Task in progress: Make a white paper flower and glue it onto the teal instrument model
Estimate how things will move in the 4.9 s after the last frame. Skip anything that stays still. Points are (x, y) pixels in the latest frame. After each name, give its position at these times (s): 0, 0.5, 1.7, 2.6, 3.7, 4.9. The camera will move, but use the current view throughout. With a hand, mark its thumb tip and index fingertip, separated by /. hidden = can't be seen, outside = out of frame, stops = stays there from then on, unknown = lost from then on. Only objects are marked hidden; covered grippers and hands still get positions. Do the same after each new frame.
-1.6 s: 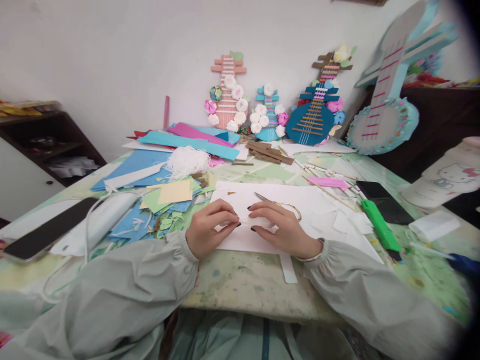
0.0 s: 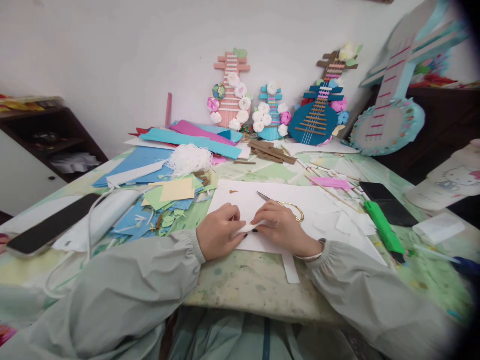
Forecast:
folded white tissue paper: (248, 228) (249, 225) (250, 216) (254, 222) (247, 210) (252, 193)
thin white string: hidden hidden hidden hidden (253, 133) (254, 195)
left hand: (247, 234)/(248, 229) (244, 226)/(246, 225) (243, 218)/(245, 216) (247, 222)/(247, 225) (244, 212)/(245, 211) (250, 196)/(253, 194)
right hand: (256, 224)/(252, 226) (256, 224)/(251, 221) (259, 218)/(256, 213) (262, 206)/(258, 205) (255, 129)/(257, 126) (260, 195)/(258, 189)

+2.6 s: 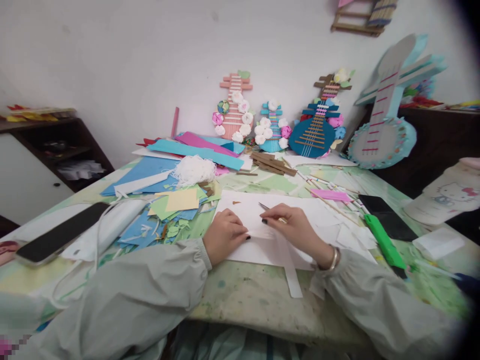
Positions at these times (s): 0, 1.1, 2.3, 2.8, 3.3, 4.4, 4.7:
folded white tissue paper: (257, 232) (250, 220) (256, 204) (250, 188) (255, 200) (249, 199) (248, 197)
thin white string: hidden (257, 148) (258, 207) (260, 207) (252, 212) (253, 215) (252, 209)
left hand: (250, 233)/(250, 235) (248, 223)/(249, 222) (254, 208)/(257, 206) (248, 193)/(243, 195) (255, 204)/(248, 204) (251, 202)/(245, 204) (249, 201)/(244, 202)
right hand: (265, 217)/(260, 215) (259, 144)/(260, 142) (263, 206)/(261, 200) (263, 208)/(260, 209) (257, 212)/(260, 220) (260, 220)/(259, 224) (258, 212)/(254, 210)

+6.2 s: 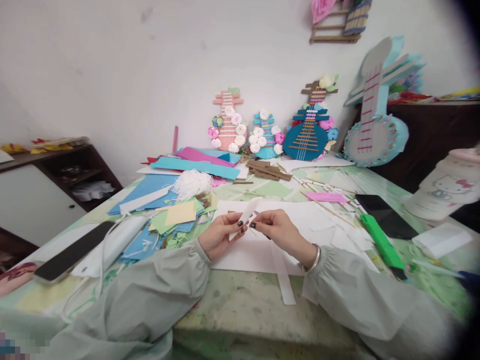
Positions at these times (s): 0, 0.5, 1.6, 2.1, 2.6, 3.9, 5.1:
folded white tissue paper: (245, 218) (243, 219) (241, 216) (240, 216) (236, 211) (246, 229) (258, 237)
thin white string: (250, 226) (249, 227) (247, 226) (248, 226) (240, 220) (248, 226) (246, 229)
left hand: (247, 225)/(248, 217) (246, 221)/(248, 222) (244, 220)/(242, 213) (243, 220)/(243, 217) (238, 216)/(235, 211) (246, 233)/(248, 227) (248, 235)/(244, 225)
right hand: (252, 224)/(250, 229) (252, 227)/(250, 232) (254, 227)/(251, 230) (254, 227)/(251, 230) (267, 202)/(265, 217) (249, 229)/(251, 226) (252, 227)/(252, 238)

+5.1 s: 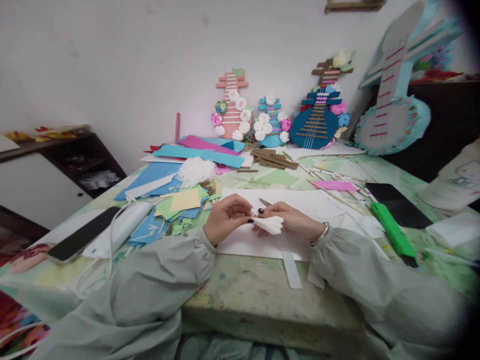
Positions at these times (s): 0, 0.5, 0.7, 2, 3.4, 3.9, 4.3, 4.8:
folded white tissue paper: (265, 222) (263, 238) (264, 240) (255, 237) (253, 231) (253, 231) (252, 231) (253, 227)
thin white string: (253, 214) (256, 224) (257, 225) (255, 219) (253, 219) (253, 219) (253, 218) (255, 215)
left hand: (255, 220)/(251, 210) (257, 234)/(256, 221) (258, 234)/(254, 223) (255, 221)/(259, 213) (257, 217)/(254, 222) (256, 217)/(253, 222) (257, 216)/(254, 221) (254, 215)/(252, 218)
right hand: (259, 212)/(258, 224) (259, 221)/(257, 223) (262, 221)/(259, 224) (255, 218)/(255, 220) (260, 217)/(256, 220) (253, 220)/(257, 222) (255, 219)/(256, 221) (258, 210)/(260, 215)

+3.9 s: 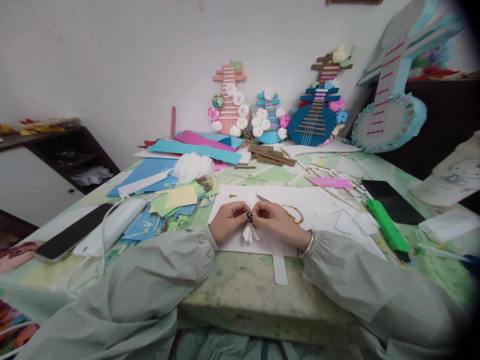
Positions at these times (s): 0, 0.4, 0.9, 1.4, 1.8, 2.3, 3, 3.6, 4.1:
folded white tissue paper: (250, 228) (249, 228) (251, 224) (252, 217) (250, 219) (250, 219) (253, 216) (254, 219) (247, 216)
left hand: (253, 214)/(251, 219) (254, 213)/(251, 218) (251, 212)/(249, 215) (248, 206)/(245, 209) (247, 207)/(243, 210) (244, 209)/(240, 210) (243, 208)/(237, 210) (248, 207)/(240, 213) (246, 201)/(240, 208)
right hand: (250, 217)/(254, 219) (253, 216)/(253, 218) (255, 207)/(258, 211) (258, 202)/(262, 207) (256, 204)/(261, 208) (256, 210)/(258, 213) (264, 212)/(263, 214) (259, 206)/(264, 208) (259, 204)/(262, 206)

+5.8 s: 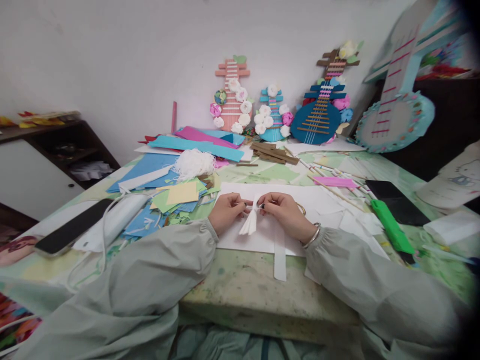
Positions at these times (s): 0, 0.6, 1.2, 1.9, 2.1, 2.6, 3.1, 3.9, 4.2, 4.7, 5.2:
folded white tissue paper: (251, 217) (252, 216) (252, 215) (257, 226) (257, 228) (249, 225) (251, 226) (259, 227) (261, 226) (263, 225) (259, 221)
left hand: (245, 207)/(240, 208) (245, 207)/(245, 209) (245, 206)/(242, 211) (256, 204)/(254, 211) (256, 203)/(259, 203) (251, 208)/(254, 209) (250, 213)/(254, 215) (251, 214)/(251, 212) (253, 217)/(249, 210) (252, 208)/(250, 206) (252, 208)/(255, 208)
right hand: (264, 207)/(268, 211) (262, 207)/(268, 210) (261, 206)/(269, 209) (256, 215)/(256, 211) (254, 214)/(256, 214) (256, 209)/(259, 210) (258, 211)/(260, 209) (257, 215)/(259, 214) (260, 214)/(263, 216) (263, 208)/(263, 215) (262, 208)/(261, 214)

